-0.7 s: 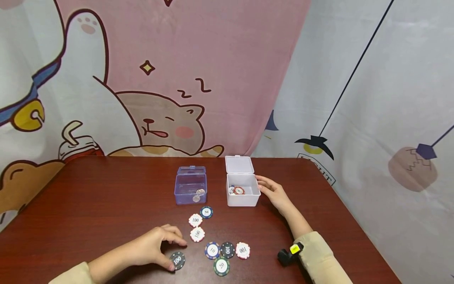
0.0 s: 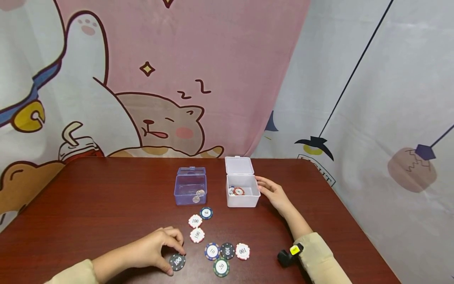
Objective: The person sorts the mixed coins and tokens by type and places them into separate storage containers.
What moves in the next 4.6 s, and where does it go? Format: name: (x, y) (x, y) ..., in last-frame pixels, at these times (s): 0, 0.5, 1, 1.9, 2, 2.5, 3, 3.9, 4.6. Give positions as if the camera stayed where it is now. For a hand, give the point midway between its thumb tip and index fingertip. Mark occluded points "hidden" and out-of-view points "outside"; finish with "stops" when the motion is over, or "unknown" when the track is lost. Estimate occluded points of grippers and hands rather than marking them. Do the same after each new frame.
black 100 poker chip: (177, 262) (176, 262) (176, 264) (181, 248) (183, 245) (196, 234) (207, 220) (230, 194) (237, 185)
left hand: (184, 267) (183, 268) (183, 268) (189, 251) (191, 248) (203, 235) (215, 222) (238, 196) (246, 187)

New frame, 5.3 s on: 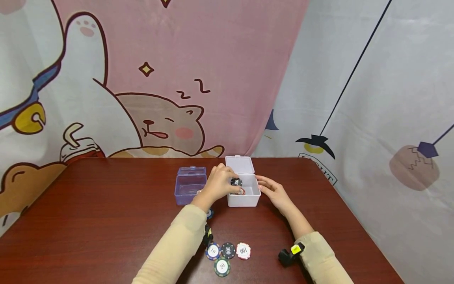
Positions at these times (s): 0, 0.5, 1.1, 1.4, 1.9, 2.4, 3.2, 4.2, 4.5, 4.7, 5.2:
left hand: (245, 185) (245, 183) (245, 182) (244, 185) (242, 201) (240, 225) (235, 250) (234, 253) stops

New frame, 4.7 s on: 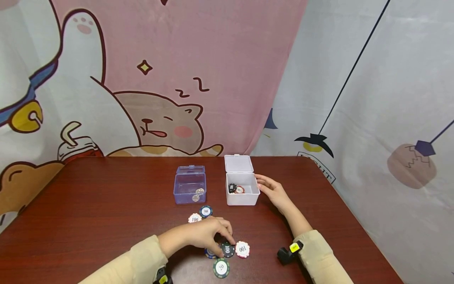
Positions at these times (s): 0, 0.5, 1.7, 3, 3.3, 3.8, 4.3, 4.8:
black 100 poker chip: (228, 249) (227, 250) (231, 225) (235, 183) (236, 181) (237, 181) (238, 190) (238, 190)
left hand: (234, 252) (235, 253) (238, 228) (243, 184) (244, 182) stops

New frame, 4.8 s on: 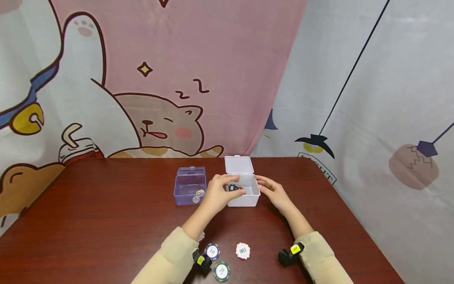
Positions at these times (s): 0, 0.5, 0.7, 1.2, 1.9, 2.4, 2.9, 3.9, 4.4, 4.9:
white 100 poker chip: (243, 251) (243, 251) (243, 251) (243, 251) (243, 251) (242, 252) (242, 250) (240, 214) (236, 192) (237, 183)
left hand: (247, 185) (253, 210) (253, 224) (251, 243) (250, 254) (249, 256) (250, 255) (248, 217) (244, 195) (244, 185)

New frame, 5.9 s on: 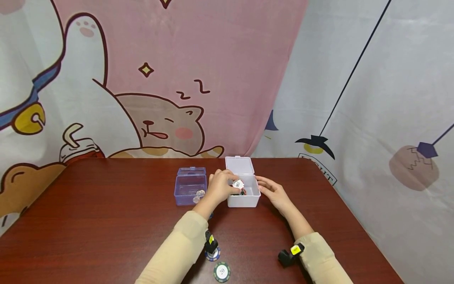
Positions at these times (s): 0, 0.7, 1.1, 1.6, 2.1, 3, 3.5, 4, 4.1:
left hand: (246, 186) (246, 184) (241, 188) (237, 207) (229, 232) (218, 253) (219, 257) stops

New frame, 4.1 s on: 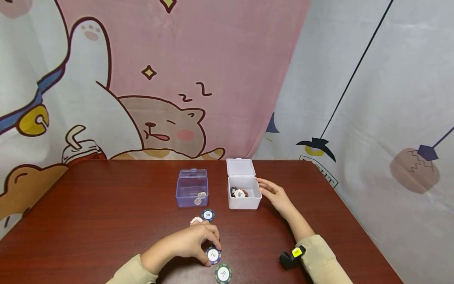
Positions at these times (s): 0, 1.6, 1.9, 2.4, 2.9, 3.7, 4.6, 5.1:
blue 10 poker chip: (214, 256) (214, 256) (215, 253) (217, 247) (223, 232) (234, 199) (237, 185) (237, 189)
left hand: (220, 260) (220, 259) (221, 257) (223, 250) (229, 235) (240, 201) (244, 187) (245, 188)

